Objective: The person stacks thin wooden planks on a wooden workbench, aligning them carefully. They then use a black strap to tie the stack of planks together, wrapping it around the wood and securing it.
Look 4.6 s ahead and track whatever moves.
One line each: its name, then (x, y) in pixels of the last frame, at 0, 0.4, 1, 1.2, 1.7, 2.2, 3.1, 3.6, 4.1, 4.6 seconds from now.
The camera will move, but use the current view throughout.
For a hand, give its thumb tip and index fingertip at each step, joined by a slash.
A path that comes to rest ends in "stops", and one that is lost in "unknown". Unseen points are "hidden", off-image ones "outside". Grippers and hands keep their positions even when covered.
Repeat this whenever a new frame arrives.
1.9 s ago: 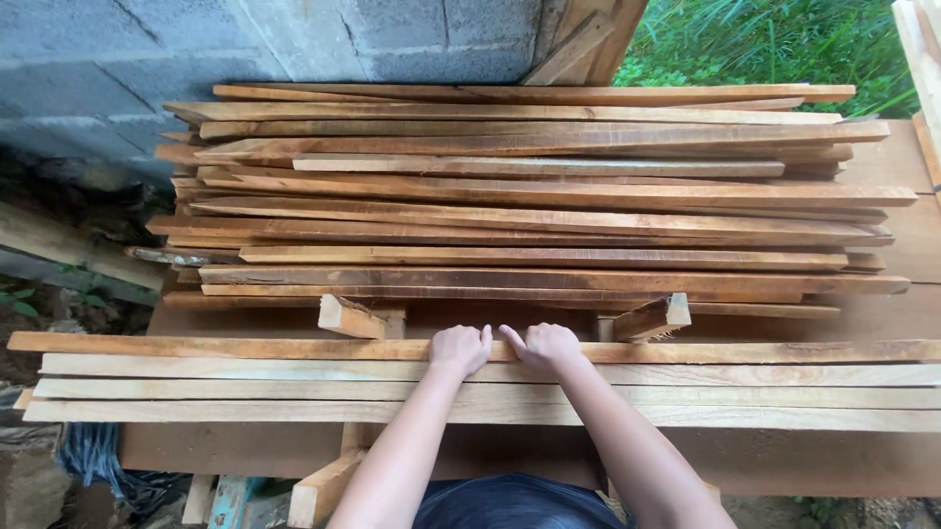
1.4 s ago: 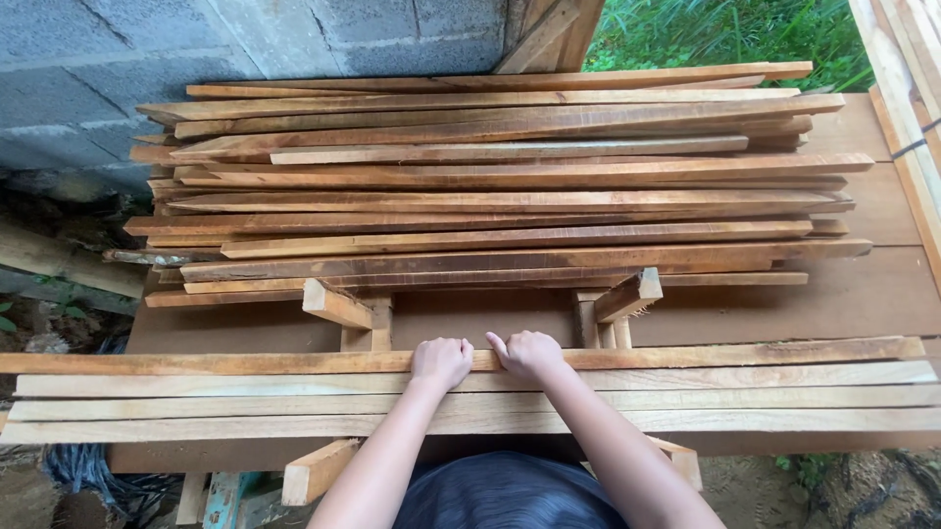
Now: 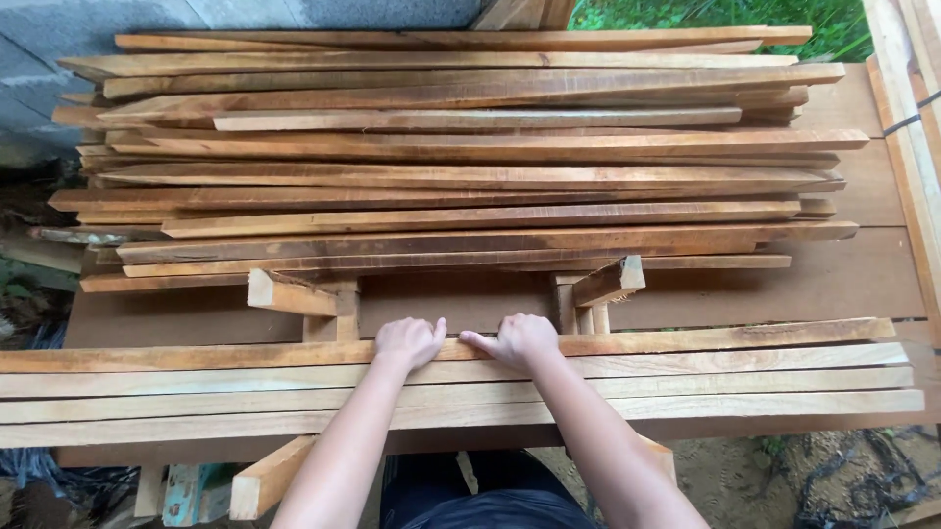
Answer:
stack of pale and orange wooden planks: (459, 385) (461, 397) (461, 377) (466, 380) (470, 346) (470, 346) (427, 380) (406, 367) stops
left hand: (438, 326)/(426, 347) (433, 330)/(423, 349) (458, 356)/(438, 324) (465, 415)/(443, 370) (373, 485)/(377, 469) (238, 446)/(263, 451) (237, 406)/(263, 428) (175, 467)/(217, 451) (79, 498)/(84, 485) (92, 485)/(96, 475)
right hand: (459, 338)/(509, 346) (460, 331)/(507, 343) (462, 336)/(507, 347) (479, 334)/(501, 344) (439, 368)/(443, 340) (296, 401)/(287, 356) (243, 395)/(287, 370) (191, 393)/(187, 351) (106, 487)/(98, 474) (146, 446)/(161, 446)

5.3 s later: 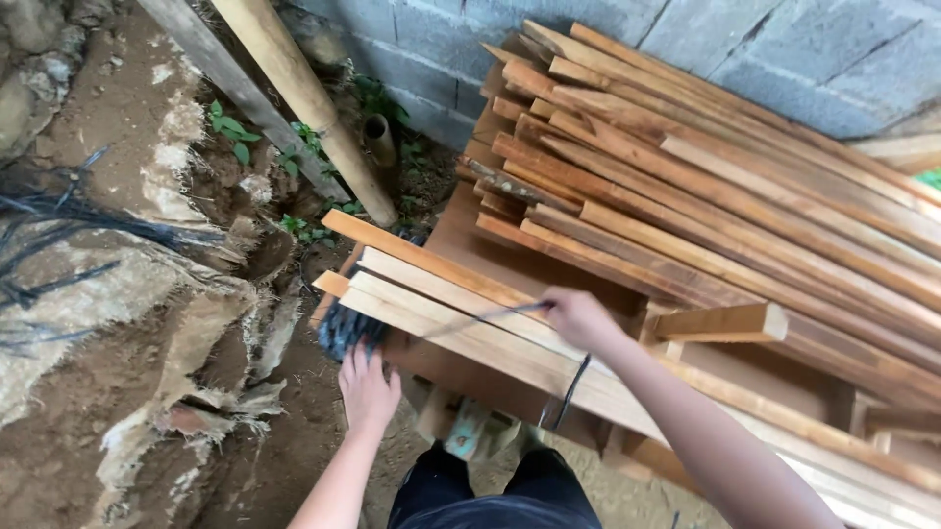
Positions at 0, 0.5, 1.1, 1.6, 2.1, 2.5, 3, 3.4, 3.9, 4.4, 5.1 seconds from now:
black tying strap: (529, 307) (537, 288) (544, 352) (551, 408) (651, 327) (612, 314) (668, 305) (630, 356) (627, 359) (642, 381) (619, 360)
left hand: (394, 371)/(380, 349) (504, 368)/(519, 366) (517, 371)/(530, 367) (558, 403)/(565, 401) (595, 416)/(591, 401) (598, 421)/(592, 437) (630, 420)/(621, 415) (652, 374)/(647, 377) (654, 367)/(650, 359) (667, 382)/(663, 372) (636, 326)/(632, 325)
right hand: (554, 317)/(541, 310) (569, 294)/(564, 292) (560, 300)/(578, 313) (613, 311)/(611, 309) (637, 309)/(632, 318) (626, 318)/(621, 314) (655, 312)/(647, 326) (638, 358)/(634, 354) (641, 361)/(632, 348) (632, 303)/(617, 310) (624, 346)/(626, 346)

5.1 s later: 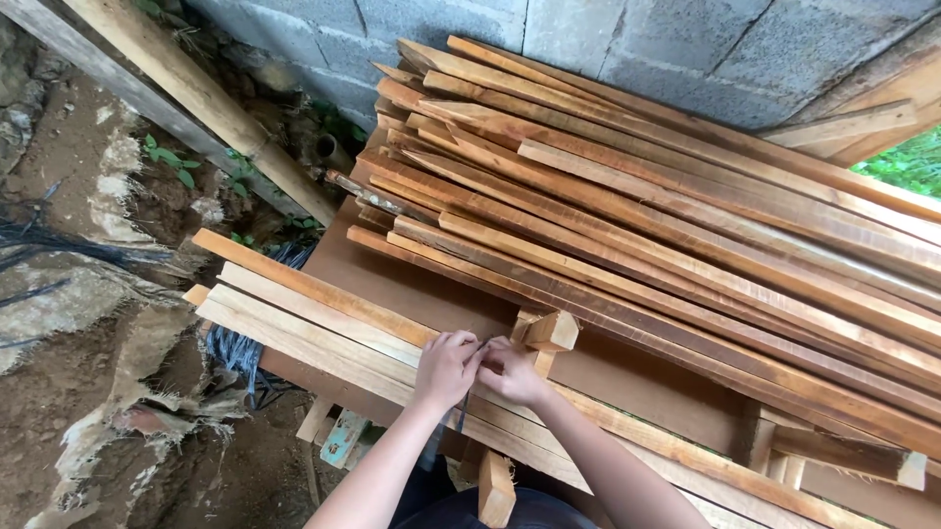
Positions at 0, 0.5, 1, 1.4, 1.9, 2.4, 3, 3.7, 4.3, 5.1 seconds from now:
black tying strap: (468, 388) (471, 376) (471, 374) (470, 377) (470, 377) (480, 360) (479, 363) (479, 370) (473, 368) (470, 355)
left hand: (482, 353)/(484, 351) (473, 353)/(472, 366) (473, 368)/(476, 378) (486, 381)/(481, 382) (471, 368)/(472, 371) (490, 355)/(478, 370) (475, 369)/(474, 391) (472, 381)/(473, 407) (470, 384)/(463, 391) (466, 352)/(466, 351)
right hand: (477, 373)/(482, 373) (480, 345)/(482, 363) (479, 358)/(479, 353) (483, 368)/(477, 362) (489, 370)/(479, 360) (489, 341)/(484, 340) (496, 338)/(489, 349) (485, 338)/(484, 344) (485, 330)/(487, 337) (485, 329)/(484, 335)

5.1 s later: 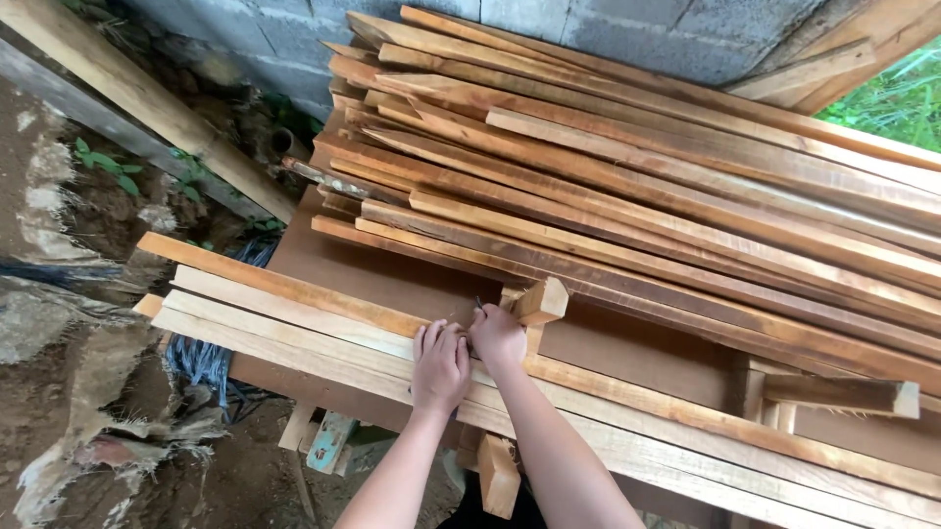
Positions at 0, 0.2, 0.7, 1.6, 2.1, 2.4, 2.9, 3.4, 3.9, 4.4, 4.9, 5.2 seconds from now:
left hand: (464, 338)/(464, 337) (461, 338)/(463, 334) (468, 340)/(463, 331) (468, 336)/(464, 341) (464, 350)/(469, 380) (464, 367)/(469, 391) (464, 369)/(466, 386) (471, 367)/(475, 383) (472, 315)/(482, 326) (471, 367)/(479, 388) (473, 368)/(484, 387) (447, 348)/(453, 353)

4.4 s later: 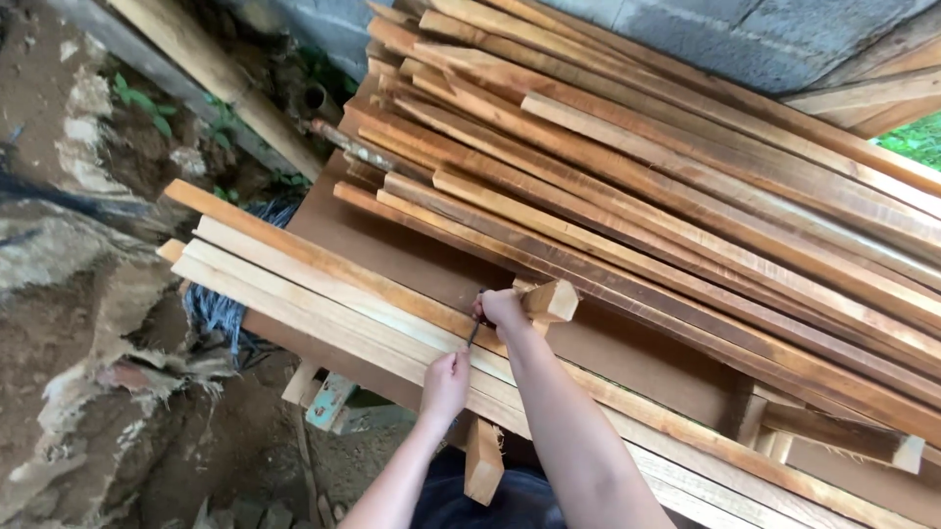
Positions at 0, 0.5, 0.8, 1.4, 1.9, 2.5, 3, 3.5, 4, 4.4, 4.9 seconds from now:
left hand: (465, 353)/(471, 375) (468, 354)/(476, 374) (444, 331)/(450, 337) (454, 298)/(456, 280) (466, 312)/(464, 311) (467, 312)/(467, 310) (470, 313)/(469, 312) (467, 318)/(465, 314) (454, 304)/(454, 303) (465, 301)/(462, 300) (470, 320)/(467, 316)
right hand: (482, 296)/(476, 307) (487, 288)/(476, 300) (468, 295)/(469, 292) (472, 292)/(472, 309) (474, 292)/(471, 304) (481, 309)/(472, 303) (488, 320)/(485, 330) (478, 322)/(476, 305) (488, 344)/(482, 340) (469, 310)/(470, 309) (473, 301)/(470, 305)

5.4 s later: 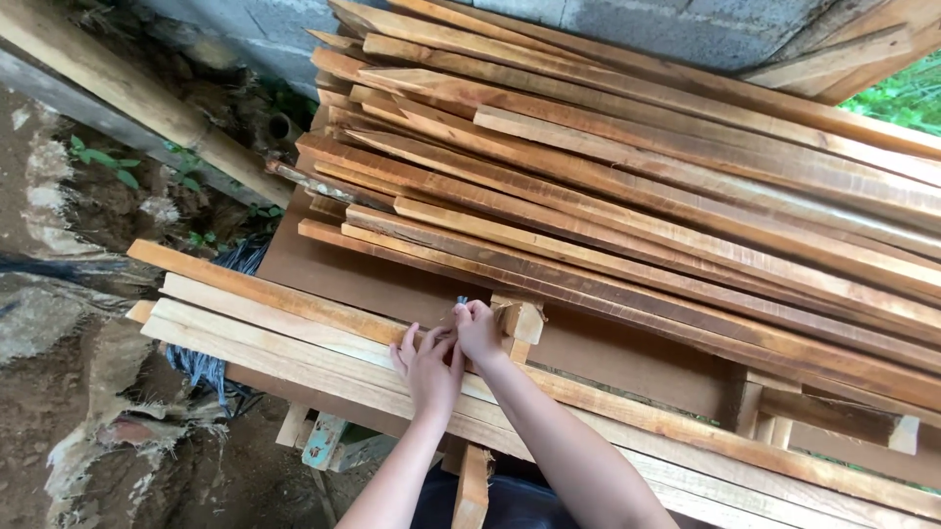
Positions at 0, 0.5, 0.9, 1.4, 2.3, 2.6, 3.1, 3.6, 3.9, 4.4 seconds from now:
black tying strap: (457, 338) (459, 338) (466, 339) (466, 345) (449, 368) (449, 368) (455, 355) (469, 326) (468, 326) (458, 339)
left hand: (464, 343)/(461, 343) (462, 344)/(460, 347) (470, 340)/(468, 341) (464, 344)/(466, 347) (398, 387)/(414, 393) (394, 396)/(410, 388) (393, 395)/(353, 388) (466, 325)/(465, 331) (467, 331)/(470, 329) (449, 336)/(450, 326)
right hand: (460, 305)/(454, 312) (460, 305)/(455, 315) (469, 298)/(462, 309) (472, 299)/(463, 309) (416, 354)/(458, 341) (410, 350)/(447, 346) (448, 331)/(450, 332) (469, 301)/(461, 311) (467, 298)/(459, 308) (457, 299)/(453, 297)

